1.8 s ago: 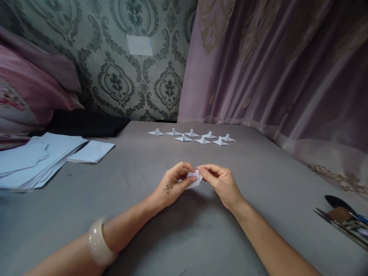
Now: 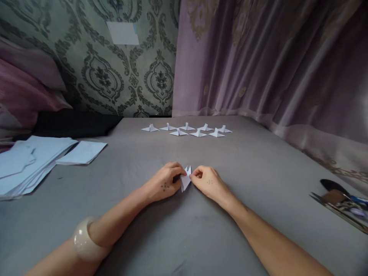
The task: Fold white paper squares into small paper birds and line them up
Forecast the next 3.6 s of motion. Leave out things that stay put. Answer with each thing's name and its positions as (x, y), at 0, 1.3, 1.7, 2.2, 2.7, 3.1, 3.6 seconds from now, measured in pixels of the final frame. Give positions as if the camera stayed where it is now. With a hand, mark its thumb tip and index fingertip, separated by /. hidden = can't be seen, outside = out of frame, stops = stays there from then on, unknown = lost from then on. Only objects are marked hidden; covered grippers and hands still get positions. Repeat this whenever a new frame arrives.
partly folded white paper bird: (186, 179) (185, 178) (186, 179) (188, 175) (186, 171) (185, 173) (188, 176)
left hand: (177, 179)/(188, 177) (181, 174)/(181, 177) (180, 176)/(186, 179) (186, 184)/(183, 185) (179, 175)/(184, 175) (187, 170)/(187, 169) (185, 170)/(183, 176)
right hand: (193, 175)/(192, 178) (190, 176)/(192, 182) (190, 177)/(194, 179) (198, 181)/(193, 181) (191, 180)/(184, 180) (193, 171)/(187, 171) (191, 171)/(192, 167)

